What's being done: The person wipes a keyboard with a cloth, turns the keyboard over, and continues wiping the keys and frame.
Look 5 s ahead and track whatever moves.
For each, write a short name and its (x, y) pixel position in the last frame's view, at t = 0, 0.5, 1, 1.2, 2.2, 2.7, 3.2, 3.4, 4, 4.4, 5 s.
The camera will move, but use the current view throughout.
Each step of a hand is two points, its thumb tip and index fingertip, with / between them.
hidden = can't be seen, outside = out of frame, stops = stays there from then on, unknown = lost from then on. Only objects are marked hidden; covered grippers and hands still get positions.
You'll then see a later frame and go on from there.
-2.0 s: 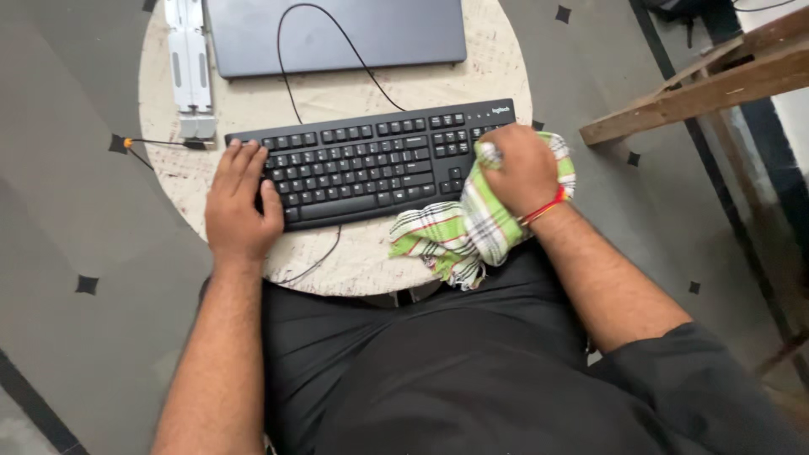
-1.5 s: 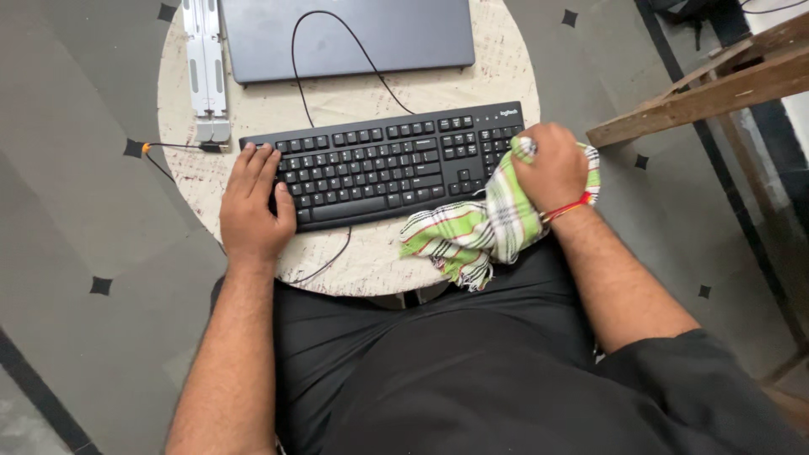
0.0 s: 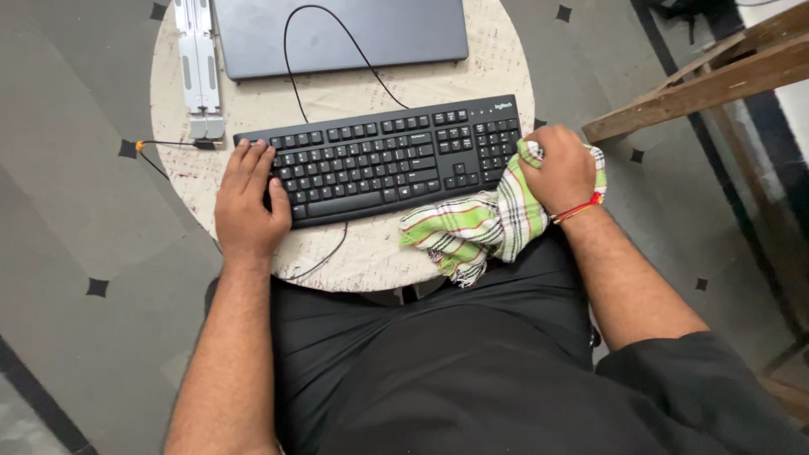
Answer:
green and white plaid cloth: (503, 217) (507, 220) (499, 225) (488, 232) (363, 245) (450, 230) (430, 228) (464, 225) (475, 222) (453, 236) (449, 238)
left hand: (272, 182)/(270, 150) (273, 181)/(271, 148) (271, 184)/(269, 153) (268, 186)/(264, 155) (245, 187)/(262, 164) (244, 185)/(261, 163) (251, 183)/(266, 160) stops
right hand: (515, 159)/(520, 145) (521, 164)/(527, 148) (510, 171)/(508, 157) (485, 183)/(482, 169) (304, 236)/(291, 230) (407, 194)/(399, 182) (387, 200)/(380, 186) (426, 188)/(419, 173) (449, 178)/(446, 165) (425, 198)/(416, 181) (423, 199)/(412, 186)

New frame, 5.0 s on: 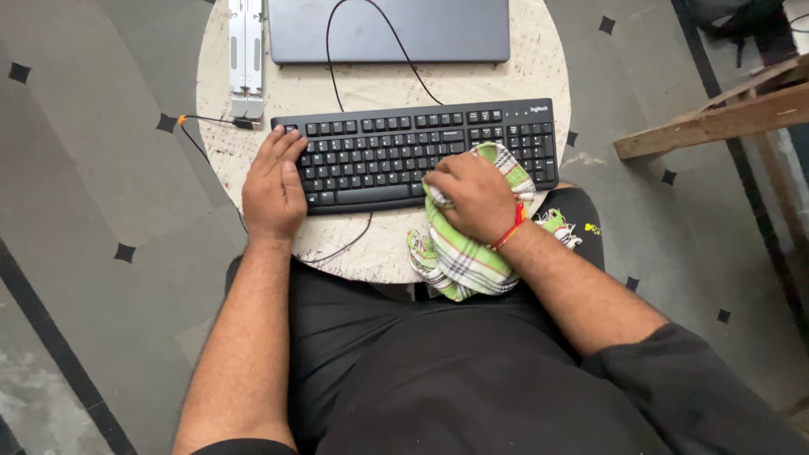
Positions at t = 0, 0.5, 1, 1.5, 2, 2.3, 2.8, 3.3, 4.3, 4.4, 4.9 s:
green and white plaid cloth: (470, 235) (483, 229) (526, 204) (471, 192) (532, 190) (469, 184) (389, 180) (351, 210) (509, 230) (521, 227) (541, 216)
left hand: (287, 161)/(304, 140) (289, 161)/(304, 142) (288, 160)/(302, 140) (292, 161)/(305, 140) (290, 161)/(303, 141) (289, 160)/(297, 133) (270, 169)/(238, 131) (217, 178)/(198, 135) (293, 155)/(284, 125) (295, 154)/(287, 125) (324, 166)/(300, 128)
right hand: (447, 195)/(438, 179) (468, 181)/(462, 165) (540, 117)/(544, 106) (459, 116)/(454, 101) (537, 99)/(542, 88) (430, 115)/(422, 95) (323, 132)/(305, 112) (294, 195)/(265, 186) (496, 213)/(484, 190) (516, 205)/(509, 180) (563, 156)/(573, 139)

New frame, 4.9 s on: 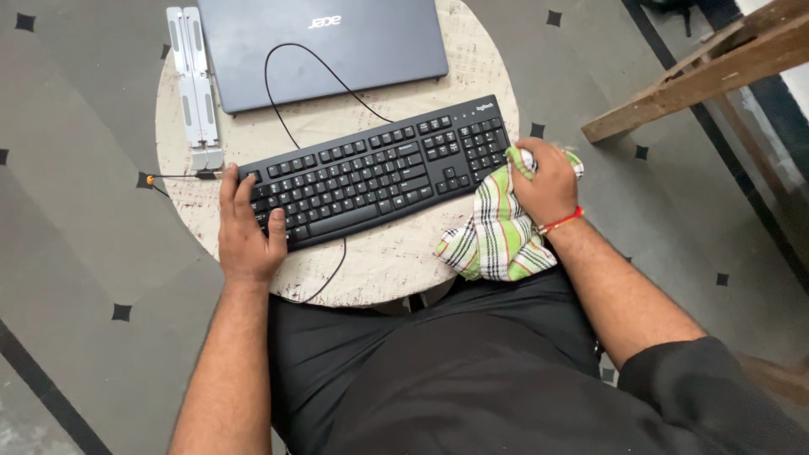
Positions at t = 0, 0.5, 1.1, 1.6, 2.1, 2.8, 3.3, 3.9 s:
green and white plaid cloth: (503, 222) (444, 201) (405, 203) (480, 191) (402, 205) (385, 211) (498, 195) (496, 227)
left hand: (278, 209)/(249, 177) (273, 213)/(250, 183) (266, 216)/(244, 188) (260, 214)/(241, 188) (257, 213)/(239, 187) (254, 215)/(238, 189) (258, 212)/(245, 186) (260, 216)/(249, 191)
right hand: (513, 161)/(519, 143) (423, 135)/(405, 100) (365, 152)/(346, 130) (468, 117)/(462, 99) (363, 156)/(346, 136) (336, 171)/(315, 157) (504, 113)/(507, 94) (516, 166)/(523, 150)

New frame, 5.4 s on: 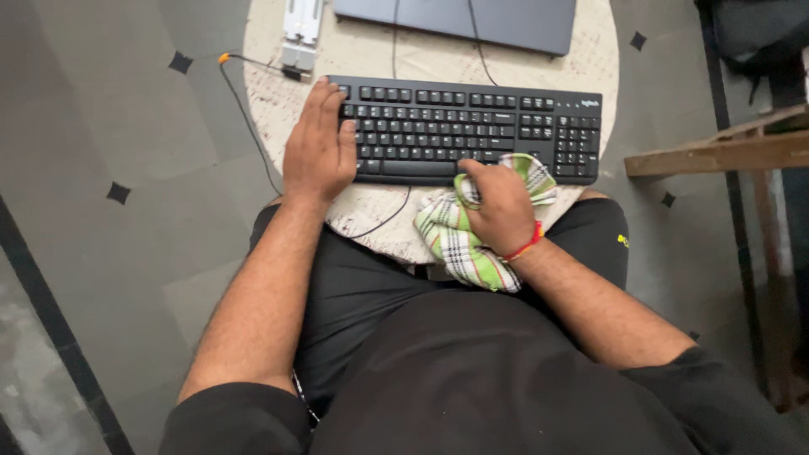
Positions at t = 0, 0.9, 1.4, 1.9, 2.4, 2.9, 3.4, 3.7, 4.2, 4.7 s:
green and white plaid cloth: (473, 227) (403, 235) (415, 236) (405, 214) (424, 216) (483, 222) (487, 221) (465, 225) (501, 232) (531, 226)
left hand: (347, 123)/(342, 93) (278, 116)/(301, 98) (317, 120)/(317, 99) (329, 124)/(319, 98) (334, 121)/(325, 98) (332, 120)/(326, 99) (342, 114)/(342, 94) (338, 115)/(337, 96) (337, 113)/(337, 97) (337, 109)/(337, 93)
right hand: (464, 196)/(462, 164) (367, 213)/(342, 198) (386, 207)/(375, 188) (358, 170)/(348, 152) (382, 173)/(374, 152) (473, 175)/(469, 154) (472, 173)/(472, 161) (440, 179)/(438, 159) (499, 175)/(499, 154) (557, 176)/(560, 159)

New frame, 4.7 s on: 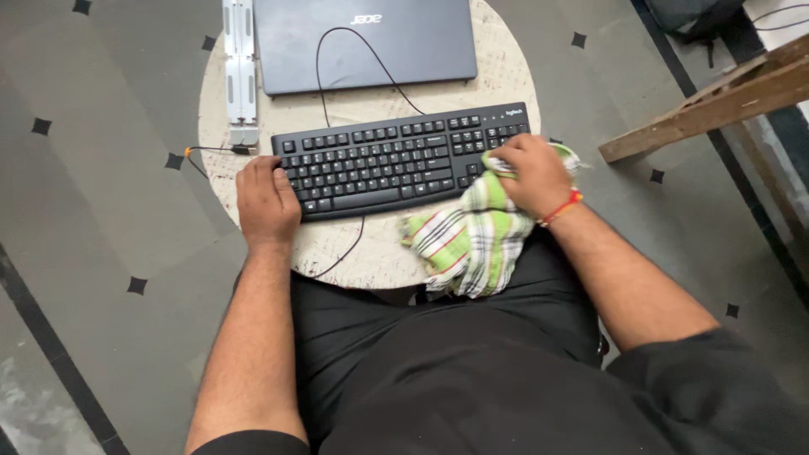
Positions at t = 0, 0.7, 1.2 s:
green and white plaid cloth: (485, 225) (452, 217) (424, 211)
left hand: (279, 173)/(277, 160) (469, 268)/(443, 197) (434, 264)/(376, 192)
right hand: (493, 174)/(490, 158) (490, 172)/(470, 159) (425, 232)/(404, 207)

